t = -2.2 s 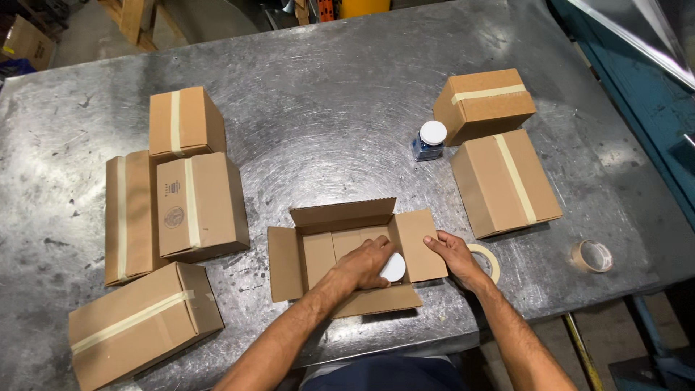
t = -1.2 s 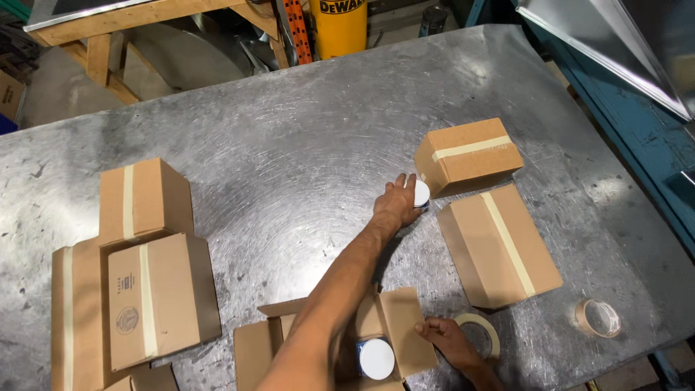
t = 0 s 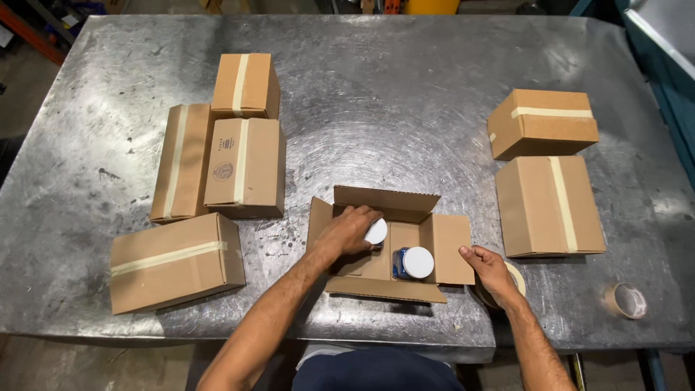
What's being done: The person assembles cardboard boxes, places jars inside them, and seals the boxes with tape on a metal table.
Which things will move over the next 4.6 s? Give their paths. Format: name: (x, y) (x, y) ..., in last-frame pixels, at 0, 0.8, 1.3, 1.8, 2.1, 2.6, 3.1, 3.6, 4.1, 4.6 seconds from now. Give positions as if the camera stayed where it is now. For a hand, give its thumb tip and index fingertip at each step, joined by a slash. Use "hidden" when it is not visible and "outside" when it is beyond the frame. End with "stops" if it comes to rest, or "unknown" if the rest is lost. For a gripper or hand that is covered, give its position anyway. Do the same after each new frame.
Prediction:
blue jar with white lid: (414, 263) (414, 263) (414, 263) (418, 262) (404, 260) (384, 262) stops
left hand: (370, 248)/(380, 215) (358, 262)/(364, 226) (381, 244)/(385, 214) (411, 276)/(421, 249) (394, 274)/(410, 248) (373, 273)/(389, 244) (354, 236)/(360, 223) (314, 241)/(316, 222) (352, 240)/(328, 187) (336, 238)/(345, 222)
right hand: (464, 248)/(462, 258) (462, 248)/(466, 263) (462, 248)/(464, 263) (461, 248)/(463, 262) (462, 247)/(465, 261) (463, 248)/(465, 261) (466, 246)/(469, 261) (467, 244)/(471, 260) (426, 259)/(431, 242) (432, 282)/(431, 246)

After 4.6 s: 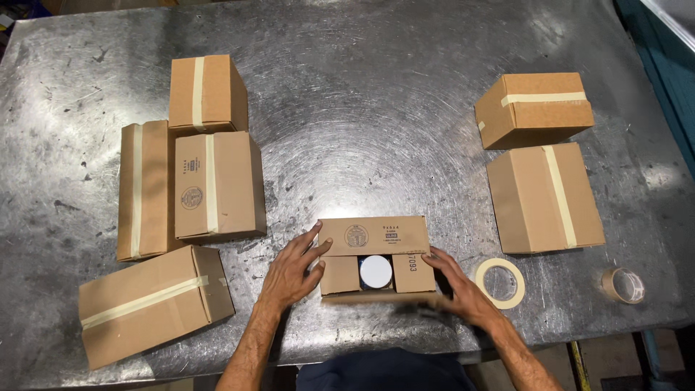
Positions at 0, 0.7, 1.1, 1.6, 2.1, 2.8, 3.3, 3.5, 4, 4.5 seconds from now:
roll of cream masking tape: (500, 283) (500, 283) (499, 281) (481, 258) (454, 203) (404, 209) (393, 217) (394, 225) (388, 229) (385, 231)
left hand: (322, 263)/(330, 242) (362, 271)/(371, 249) (367, 264)/(374, 247) (367, 265)/(373, 247) (367, 266)/(373, 248) (366, 265)/(374, 248) (366, 266)/(371, 250) (366, 266)/(371, 251) (351, 238)/(354, 234) (358, 234)/(356, 231)
right hand: (428, 300)/(423, 257) (422, 265)/(415, 250) (519, 301)/(506, 283) (495, 283)/(487, 270) (491, 205)/(464, 203) (397, 230)/(411, 213) (399, 226)/(406, 208) (388, 231)/(400, 209) (384, 234)/(390, 217) (383, 236)/(388, 221)

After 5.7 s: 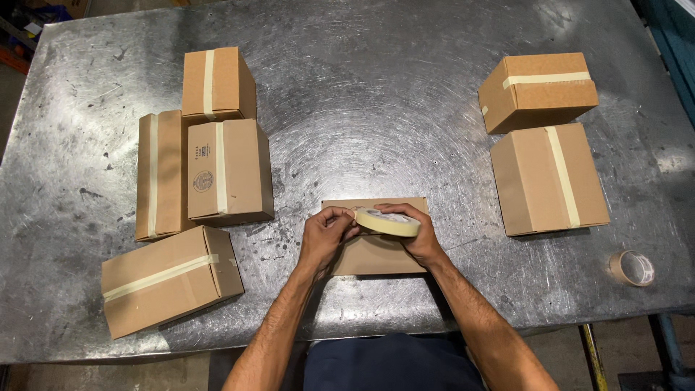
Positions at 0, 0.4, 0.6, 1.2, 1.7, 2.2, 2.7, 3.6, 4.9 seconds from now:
roll of cream masking tape: (388, 222) (387, 214) (378, 223) (376, 237) (378, 221) (375, 235) (381, 230) (382, 230) (441, 234)
left hand: (352, 215)/(352, 216) (326, 223)/(325, 221) (321, 227)/(320, 224) (319, 232)/(319, 232) (312, 233)/(315, 233) (312, 236)/(316, 238) (310, 232)/(312, 234) (339, 221)/(339, 219) (352, 233)/(343, 227)
right hand: (375, 234)/(380, 212) (398, 212)/(401, 209) (380, 227)/(388, 214) (377, 231)/(379, 222) (394, 228)/(392, 219) (388, 241)/(388, 233) (395, 237)/(395, 229) (395, 239)/(397, 231) (431, 239)/(431, 225)

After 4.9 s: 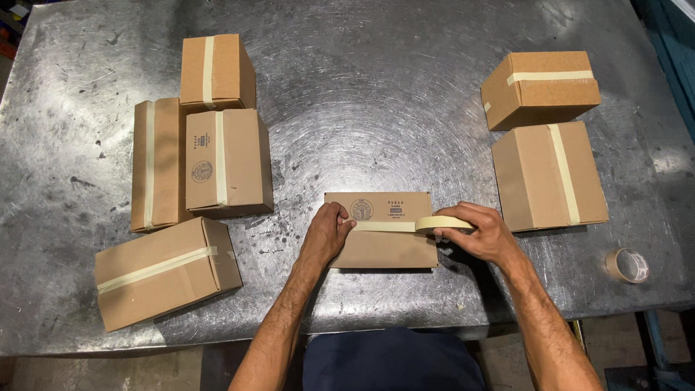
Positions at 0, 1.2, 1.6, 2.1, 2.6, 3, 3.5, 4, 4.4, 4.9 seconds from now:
roll of cream masking tape: (445, 225) (464, 225) (464, 224) (462, 225) (467, 227) (466, 228) (468, 230) (465, 225) (461, 217) (496, 255)
left hand: (354, 224)/(344, 218) (361, 230)/(363, 226) (415, 249)/(411, 227) (402, 252)/(374, 219) (394, 255)/(357, 216) (394, 255)/(357, 217) (426, 233)/(429, 218) (439, 225)/(434, 223) (438, 227)/(436, 224) (436, 225)/(440, 192)
right hand: (435, 230)/(435, 216) (448, 232)/(446, 220) (449, 230)/(446, 218) (452, 231)/(447, 220) (455, 234)/(449, 220) (454, 235)/(451, 223) (455, 227)/(448, 222) (448, 224)/(449, 225) (461, 214)/(457, 216) (479, 276)/(481, 252)

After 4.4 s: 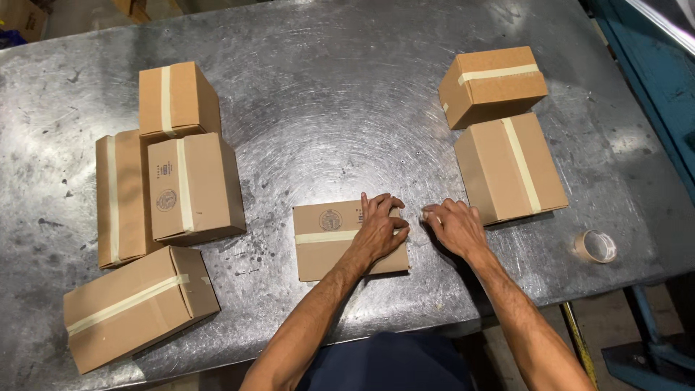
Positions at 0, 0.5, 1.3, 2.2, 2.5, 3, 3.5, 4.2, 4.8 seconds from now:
roll of cream masking tape: (429, 218) (469, 251) stops
left hand: (408, 231)/(406, 228) (404, 228)/(405, 196) (379, 218)/(370, 191) (315, 248)/(291, 241) (316, 245)/(295, 235) (306, 232)/(299, 227) (295, 244)/(297, 227) (284, 229)/(285, 217) (292, 222)/(291, 208)
right hand: (428, 215)/(426, 217) (455, 274)/(455, 250) (439, 257)/(440, 240) (402, 254)/(404, 233) (403, 253)/(404, 231) (399, 228)/(403, 224) (403, 228)/(401, 223) (392, 242)/(401, 224) (417, 233)/(409, 232)

